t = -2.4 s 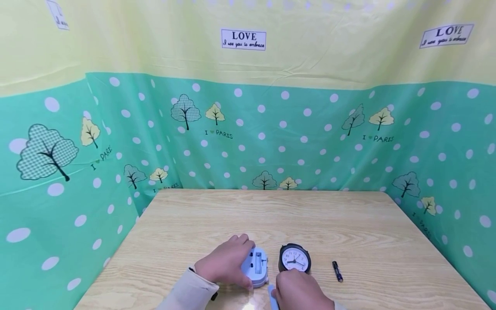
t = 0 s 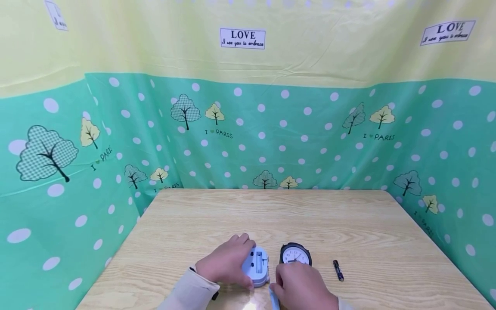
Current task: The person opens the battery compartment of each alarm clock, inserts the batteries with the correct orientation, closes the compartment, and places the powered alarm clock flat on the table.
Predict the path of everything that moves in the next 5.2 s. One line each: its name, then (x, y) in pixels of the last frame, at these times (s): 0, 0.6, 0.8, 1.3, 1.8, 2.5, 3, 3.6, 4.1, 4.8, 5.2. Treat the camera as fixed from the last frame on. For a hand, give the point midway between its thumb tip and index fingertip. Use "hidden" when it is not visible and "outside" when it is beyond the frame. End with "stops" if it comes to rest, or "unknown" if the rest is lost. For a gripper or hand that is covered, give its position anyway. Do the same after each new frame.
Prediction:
left hand: (252, 270) (252, 270) (252, 270) (252, 270) (252, 269) (253, 270) (253, 271) (254, 270) (250, 268) (240, 268) (234, 266)
right hand: (272, 292) (265, 278) (263, 271) (260, 268) (255, 268) stops

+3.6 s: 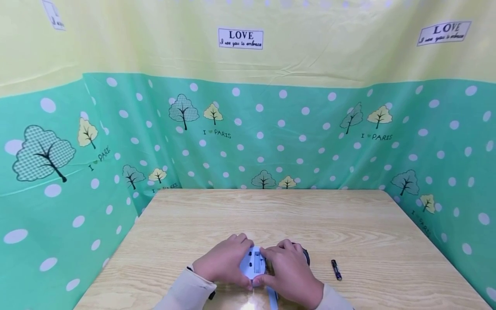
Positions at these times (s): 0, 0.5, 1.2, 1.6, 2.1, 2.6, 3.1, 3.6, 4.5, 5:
left hand: (252, 270) (248, 267) (238, 268) (232, 266) (223, 264) (217, 263) (212, 268) (211, 270) (207, 269) (205, 270)

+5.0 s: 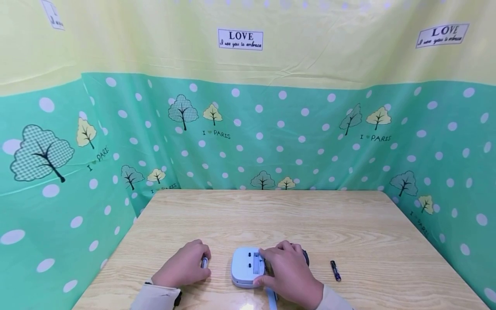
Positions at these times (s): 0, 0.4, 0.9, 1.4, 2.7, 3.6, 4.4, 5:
silver-white battery: (205, 263) (205, 263) (205, 262) (208, 262) (216, 254) (223, 247) (231, 241) (236, 239)
left hand: (204, 271) (203, 271) (204, 271) (207, 270) (216, 260) (222, 252) (232, 245) (238, 243)

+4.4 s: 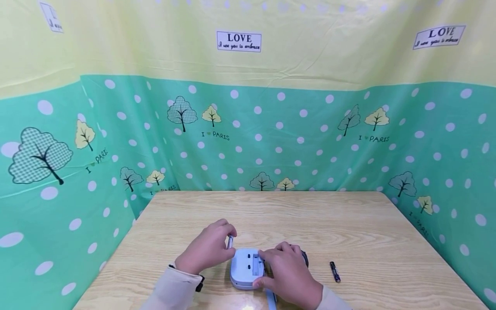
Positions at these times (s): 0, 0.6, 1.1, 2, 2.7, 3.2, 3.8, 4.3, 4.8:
silver-white battery: (230, 243) (235, 241) (239, 241) (246, 244) (249, 247) (251, 248) (253, 251) (255, 252) (256, 254)
left hand: (232, 247) (237, 245) (240, 244) (248, 248) (252, 251) (254, 253) (256, 254) (258, 256) (259, 258)

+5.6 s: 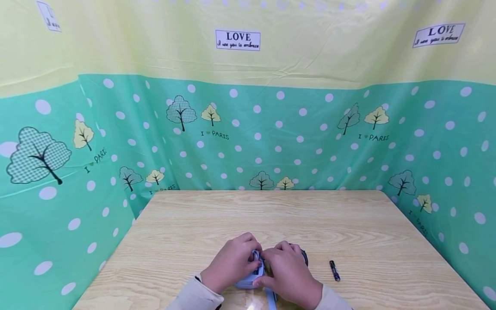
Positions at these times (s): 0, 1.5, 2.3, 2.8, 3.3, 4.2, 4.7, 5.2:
left hand: (259, 260) (257, 261) (257, 260) (253, 269) (252, 270) stops

